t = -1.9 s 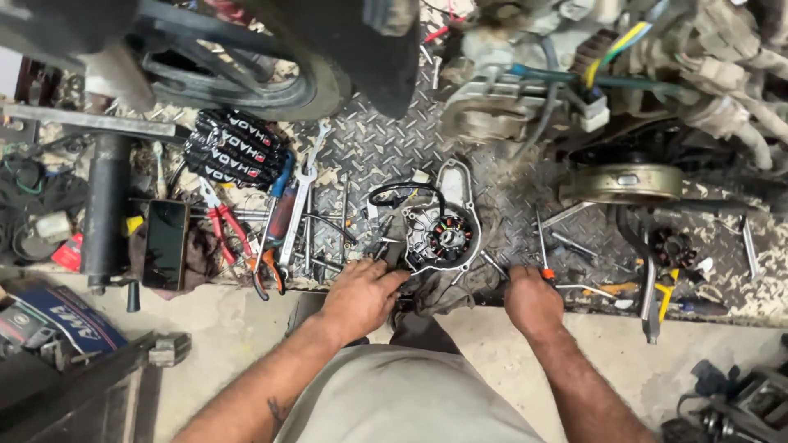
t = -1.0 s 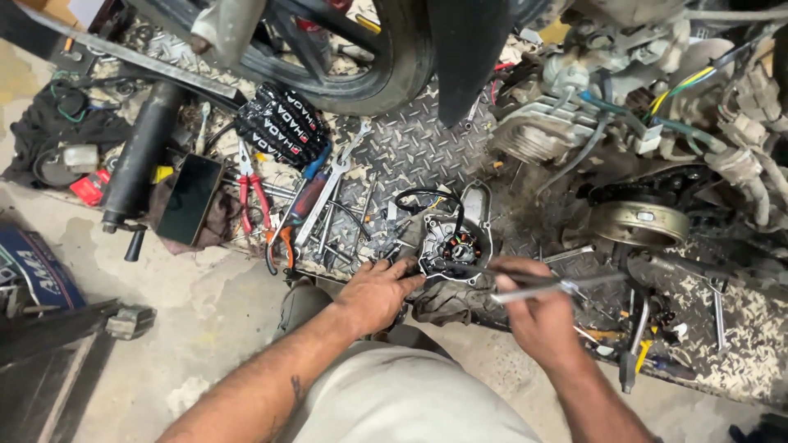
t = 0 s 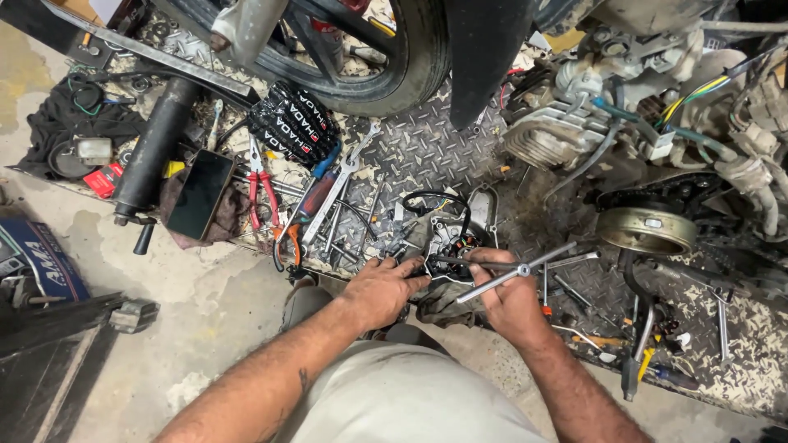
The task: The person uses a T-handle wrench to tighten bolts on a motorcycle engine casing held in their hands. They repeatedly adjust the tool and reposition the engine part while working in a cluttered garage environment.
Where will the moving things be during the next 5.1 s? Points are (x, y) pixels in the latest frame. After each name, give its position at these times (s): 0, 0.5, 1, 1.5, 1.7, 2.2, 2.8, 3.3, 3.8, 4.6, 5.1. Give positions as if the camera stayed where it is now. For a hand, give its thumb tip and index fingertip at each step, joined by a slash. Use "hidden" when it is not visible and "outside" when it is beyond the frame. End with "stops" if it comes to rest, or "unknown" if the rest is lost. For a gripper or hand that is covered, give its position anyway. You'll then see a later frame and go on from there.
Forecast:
steel T-handle socket wrench: (500, 266) (492, 263) (490, 265) (488, 260) (479, 259) (479, 263) (477, 261) (467, 256) (469, 254) (473, 257) (464, 260)
right hand: (474, 265)/(471, 256) (466, 262)/(463, 254) (465, 263)/(462, 256) (465, 259)/(459, 252) (453, 261)/(450, 252) (446, 266)/(437, 250) (450, 269)/(439, 255) (427, 265)/(439, 257) (434, 265)/(441, 251) (433, 264)/(444, 252) (446, 266)/(435, 257)

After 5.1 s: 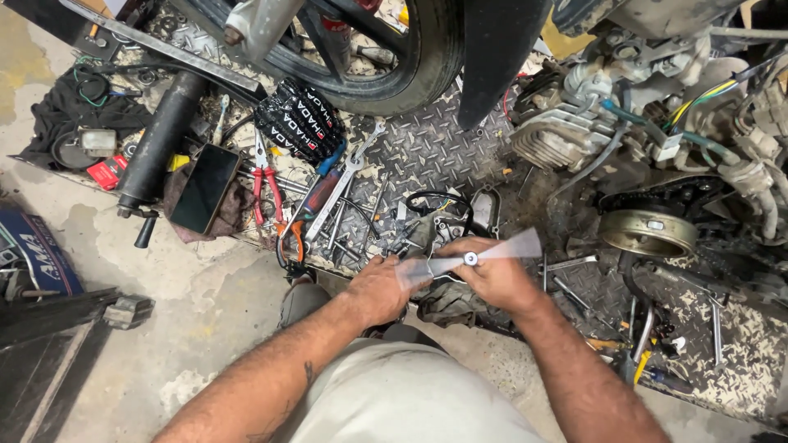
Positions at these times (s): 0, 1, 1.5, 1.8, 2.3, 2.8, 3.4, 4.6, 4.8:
steel T-handle socket wrench: (468, 258) (502, 248) (587, 295) (596, 316) (585, 331) (548, 286) (486, 282) (493, 292) (503, 280)
left hand: (403, 292)/(425, 281) (400, 295)/(428, 282) (435, 300)/(447, 257) (452, 316)/(459, 305) (444, 326)/(441, 321) (415, 315)/(417, 311) (416, 297)/(408, 295) (402, 304)/(415, 303) (410, 297)/(409, 295)
right hand: (450, 264)/(440, 255) (483, 253)/(478, 243) (591, 300)/(583, 284) (622, 321)/(612, 308) (610, 334)/(602, 320) (536, 277)/(530, 267) (467, 283)/(462, 266) (513, 255)/(476, 300) (501, 242)/(491, 294)

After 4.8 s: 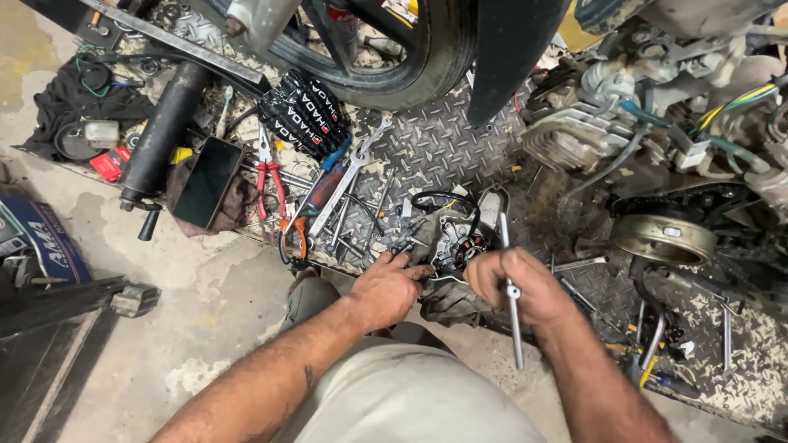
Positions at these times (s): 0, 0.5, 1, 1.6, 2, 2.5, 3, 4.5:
steel T-handle socket wrench: (508, 289) (512, 291) (533, 343) (503, 293) (530, 237) stops
left hand: (413, 299)/(412, 297) (414, 301)/(411, 297) (407, 304)/(415, 304) (396, 306)/(389, 302) (398, 306)/(394, 303) (402, 300)/(398, 297) (440, 296)/(438, 292) (414, 306)/(432, 284)
right hand: (508, 251)/(495, 303) (494, 311)/(467, 280) (533, 361)/(519, 352) (483, 321)/(488, 303) (460, 272)/(449, 267) (458, 273)/(448, 268) (446, 297)/(442, 285) (442, 256)/(443, 251)

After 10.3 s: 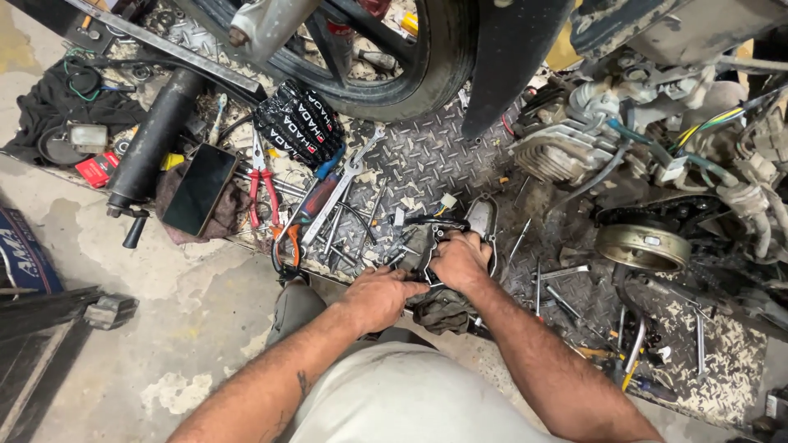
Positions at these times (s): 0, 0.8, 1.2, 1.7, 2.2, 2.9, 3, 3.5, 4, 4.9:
steel T-handle socket wrench: (516, 244) (516, 244) (516, 244) (516, 244) (516, 244) (516, 244) (516, 244) (516, 244) (516, 244) (532, 287)
right hand: (435, 262)/(434, 261) (435, 262)/(437, 260) (436, 261)/(438, 259) (435, 262)/(437, 260) (439, 261)/(440, 260) (435, 265)/(437, 262) (435, 265)/(437, 264) (460, 265)/(455, 258) (487, 315)/(499, 312) (512, 305)/(526, 284)

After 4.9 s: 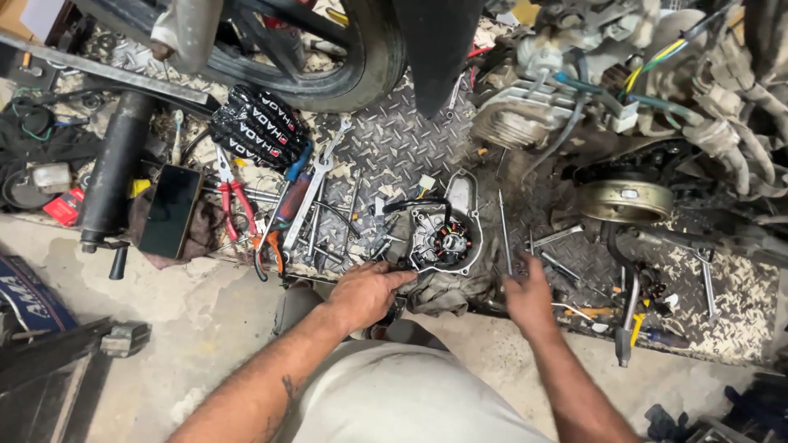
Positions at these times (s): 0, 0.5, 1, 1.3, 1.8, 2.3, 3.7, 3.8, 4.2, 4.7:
steel T-handle socket wrench: (508, 261) (577, 309) (454, 263) (442, 260) (442, 260) (426, 262) (428, 252) (431, 251) (438, 254) (433, 261)
right hand: (502, 279)/(516, 254) (561, 299)/(554, 284) (464, 253)/(454, 245) (450, 252)/(443, 241) (445, 251)/(439, 242) (435, 254)/(425, 243) (432, 246)/(424, 236) (435, 247)/(426, 235) (441, 244)/(430, 234) (440, 252)/(430, 240)

